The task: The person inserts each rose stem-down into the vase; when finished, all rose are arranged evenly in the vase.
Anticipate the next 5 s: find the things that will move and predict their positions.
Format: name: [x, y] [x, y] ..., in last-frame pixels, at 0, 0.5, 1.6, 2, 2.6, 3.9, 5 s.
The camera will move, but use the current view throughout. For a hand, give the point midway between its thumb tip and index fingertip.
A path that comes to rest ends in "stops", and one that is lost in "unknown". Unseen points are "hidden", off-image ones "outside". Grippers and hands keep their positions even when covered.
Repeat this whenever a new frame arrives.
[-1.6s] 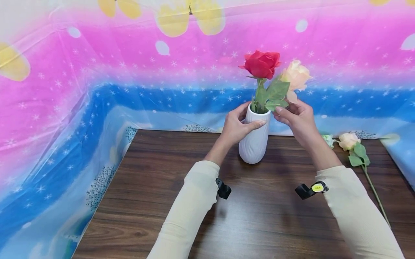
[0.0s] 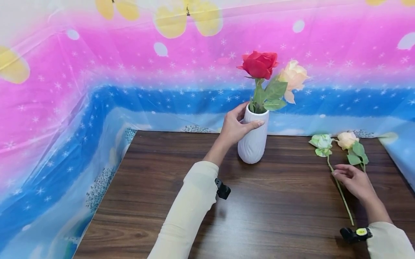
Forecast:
light green rose: [322, 142] [322, 142] [329, 141] [329, 137] [335, 129] [335, 118] [336, 106]
right hand: [323, 167] [322, 168] [321, 166] [318, 162] [315, 156] [311, 146] [308, 138]

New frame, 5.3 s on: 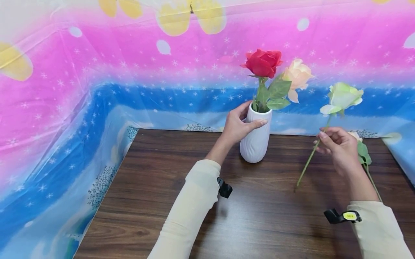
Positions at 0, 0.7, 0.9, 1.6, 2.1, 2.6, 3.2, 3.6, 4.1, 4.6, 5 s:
light green rose: [344, 98] [349, 79] [351, 72] [382, 49] [397, 26] [404, 27] [410, 34] [404, 35] [361, 46] [346, 40] [321, 43]
right hand: [311, 132] [310, 119] [309, 113] [316, 98] [323, 80] [329, 72] [335, 66] [325, 69] [295, 82] [284, 80] [270, 83]

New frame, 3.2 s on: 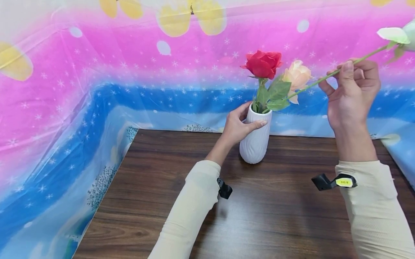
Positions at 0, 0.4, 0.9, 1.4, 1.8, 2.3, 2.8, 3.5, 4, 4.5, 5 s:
light green rose: [409, 36] [402, 37] [361, 48] [346, 41] [321, 45] [308, 51] [301, 71] [268, 82] [261, 94] [270, 94] [270, 97]
right hand: [335, 67] [324, 70] [295, 83] [284, 81] [270, 84] [266, 84] [270, 85] [251, 94] [250, 100] [258, 102] [269, 108]

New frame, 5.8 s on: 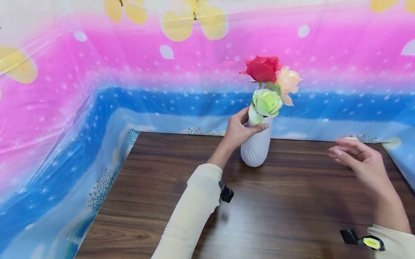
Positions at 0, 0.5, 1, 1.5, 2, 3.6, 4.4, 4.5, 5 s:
peach rose: [351, 139] [351, 139] [351, 139] [352, 146] [353, 147] [359, 125] [378, 100] [381, 98] [381, 91]
right hand: [323, 146] [356, 161] [363, 172] [361, 174] [357, 176] [344, 158] [338, 140] [337, 139] [328, 132]

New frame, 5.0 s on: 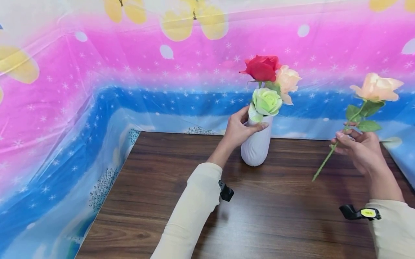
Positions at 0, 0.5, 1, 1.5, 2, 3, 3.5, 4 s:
peach rose: [378, 89] [391, 86] [394, 82] [402, 76] [408, 66] [407, 54] [387, 47] [324, 68]
right hand: [328, 131] [330, 126] [327, 117] [335, 101] [341, 89] [342, 71] [307, 78] [274, 94]

